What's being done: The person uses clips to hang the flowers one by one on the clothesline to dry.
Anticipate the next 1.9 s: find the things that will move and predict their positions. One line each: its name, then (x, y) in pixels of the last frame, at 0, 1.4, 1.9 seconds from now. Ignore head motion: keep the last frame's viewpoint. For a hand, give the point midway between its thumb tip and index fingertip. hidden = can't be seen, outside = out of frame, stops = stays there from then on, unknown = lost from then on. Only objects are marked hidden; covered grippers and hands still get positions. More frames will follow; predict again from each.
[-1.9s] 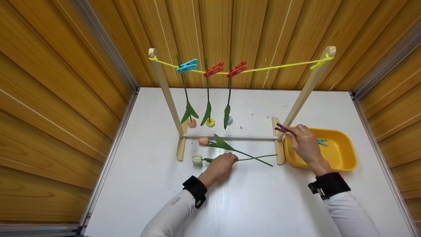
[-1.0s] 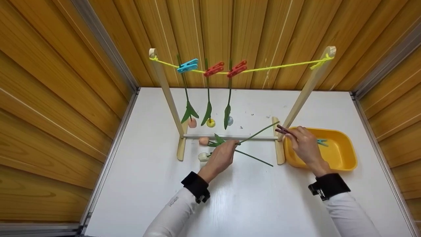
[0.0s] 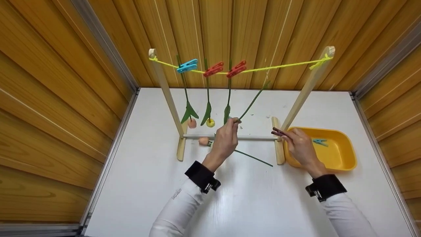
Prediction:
white tulip: (239, 120) (240, 105) (241, 104)
purple clothespin: (280, 133) (278, 129) (277, 121)
left hand: (242, 125) (245, 111) (245, 111)
right hand: (286, 137) (285, 133) (286, 124)

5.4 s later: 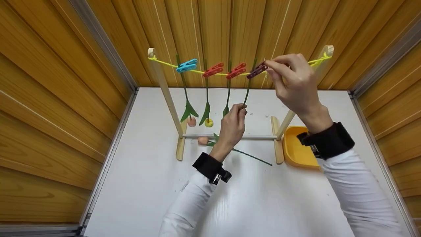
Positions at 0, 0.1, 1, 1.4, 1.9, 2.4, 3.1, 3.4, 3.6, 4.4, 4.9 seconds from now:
blue clothespin: hidden hidden hidden hidden (316, 140) (316, 140) (317, 141) (317, 141) (317, 141) (308, 145) (308, 146)
left hand: (249, 110) (249, 110) (244, 116) (242, 124) (241, 134) (243, 140) (243, 146) stops
right hand: (271, 67) (273, 72) (282, 102) (295, 110) (318, 121) (323, 136) (320, 144) (319, 145) (320, 145) (312, 148) (312, 149)

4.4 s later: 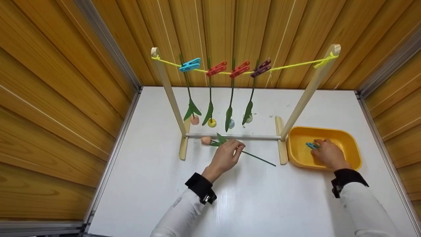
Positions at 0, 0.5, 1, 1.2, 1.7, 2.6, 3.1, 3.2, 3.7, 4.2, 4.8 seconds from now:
blue clothespin: (312, 146) (313, 147) (313, 146) (313, 144) (313, 138) (300, 129) (291, 128) (290, 128) (286, 129) (286, 128) (290, 126)
left hand: (248, 149) (249, 148) (250, 150) (251, 149) (250, 151) (247, 152) (248, 154) (247, 154) (246, 157) stops
right hand: (316, 149) (317, 150) (318, 149) (318, 147) (318, 142) (306, 134) (297, 133) (296, 133) (292, 133) (293, 132) (297, 130)

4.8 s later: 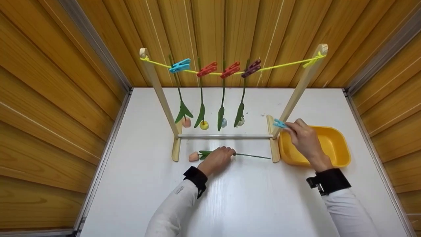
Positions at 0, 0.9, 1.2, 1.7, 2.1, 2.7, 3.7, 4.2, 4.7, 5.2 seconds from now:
pink tulip: (234, 154) (235, 138) (237, 131) (239, 119) (242, 112) (249, 103) (253, 100) stops
blue clothespin: (281, 124) (281, 125) (279, 126) (276, 129) (275, 129) (274, 128) (280, 122) (290, 102) (294, 76) (284, 64)
left hand: (236, 157) (239, 141) (241, 136) (243, 125) (247, 117) (255, 108) (259, 103) stops
right hand: (288, 129) (289, 129) (287, 130) (283, 133) (282, 134) (282, 133) (288, 126) (300, 107) (305, 79) (297, 65)

